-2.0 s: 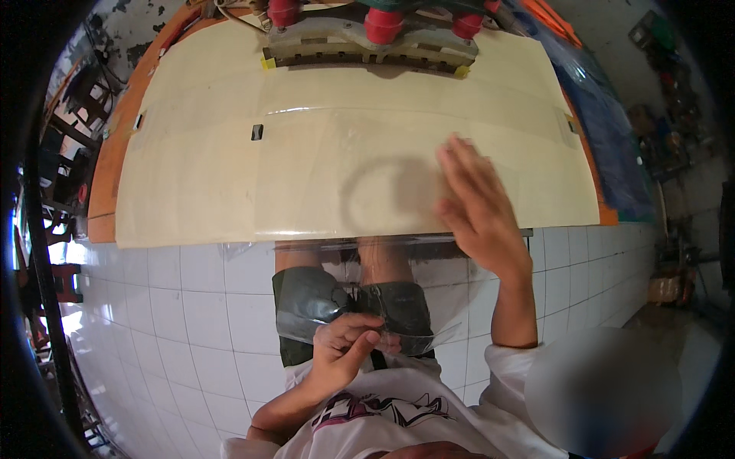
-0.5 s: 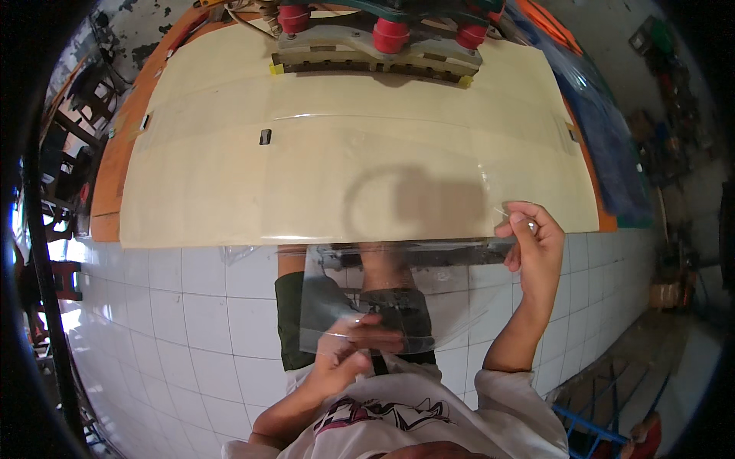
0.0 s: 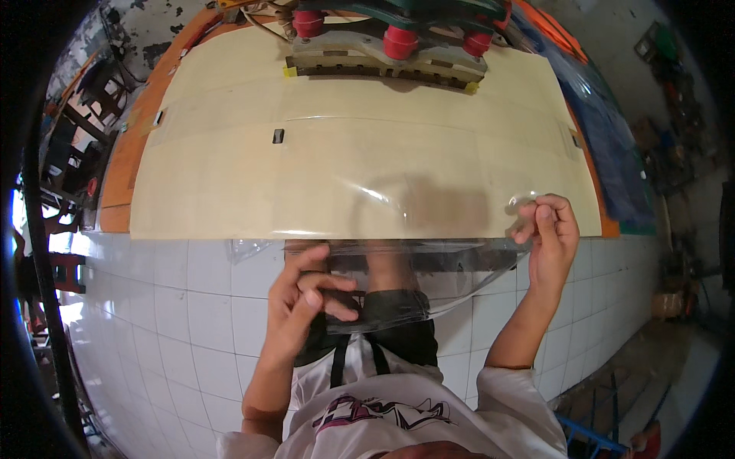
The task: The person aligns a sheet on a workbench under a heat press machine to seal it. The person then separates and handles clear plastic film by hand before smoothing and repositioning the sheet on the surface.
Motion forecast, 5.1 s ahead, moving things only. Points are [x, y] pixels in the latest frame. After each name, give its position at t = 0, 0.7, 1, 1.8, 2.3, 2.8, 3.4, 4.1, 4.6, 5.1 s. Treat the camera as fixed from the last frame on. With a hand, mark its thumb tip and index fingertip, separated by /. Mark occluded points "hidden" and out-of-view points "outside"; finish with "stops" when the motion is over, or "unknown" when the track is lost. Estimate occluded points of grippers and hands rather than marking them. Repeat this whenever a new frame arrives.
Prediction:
clear plastic film sheet: [396, 235] [386, 194] [385, 186] [376, 182] [371, 188] [390, 181] [400, 174] stops
left hand: [311, 287]/[324, 251] [268, 105]/[284, 114] [258, 93]/[273, 98] [249, 93]/[275, 88] [237, 89]/[282, 87] [287, 93]/[294, 73] [281, 98]/[286, 82] [279, 94]/[288, 82] [279, 92]/[287, 81] [268, 89]/[277, 77]
right hand: [545, 203]/[537, 200] [518, 122]/[498, 128] [503, 116]/[490, 121] [485, 113]/[476, 113] [501, 113]/[492, 113] [537, 124]/[527, 120] [544, 127]/[532, 123] [534, 122]/[523, 121] [544, 127]/[534, 123] [553, 128]/[543, 123]

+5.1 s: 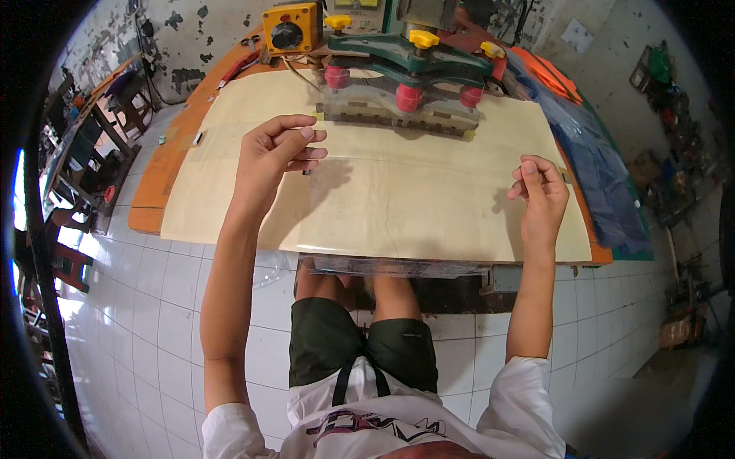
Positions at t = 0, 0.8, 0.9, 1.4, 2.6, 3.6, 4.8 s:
clear plastic film sheet: [402, 207] [344, 261] [342, 272] [334, 327] [392, 210] [384, 213] [383, 212]
left hand: [304, 130]/[310, 121] [406, 300]/[390, 273] [379, 299]/[374, 289] [182, 315]/[221, 339] [333, 143]/[311, 134] [327, 147]/[328, 133] [326, 147]/[327, 136]
right hand: [528, 162]/[521, 160] [397, 315]/[388, 294] [401, 325]/[389, 307] [397, 275]/[368, 241] [463, 161]/[472, 152] [466, 155]/[465, 155] [467, 157]/[465, 152]

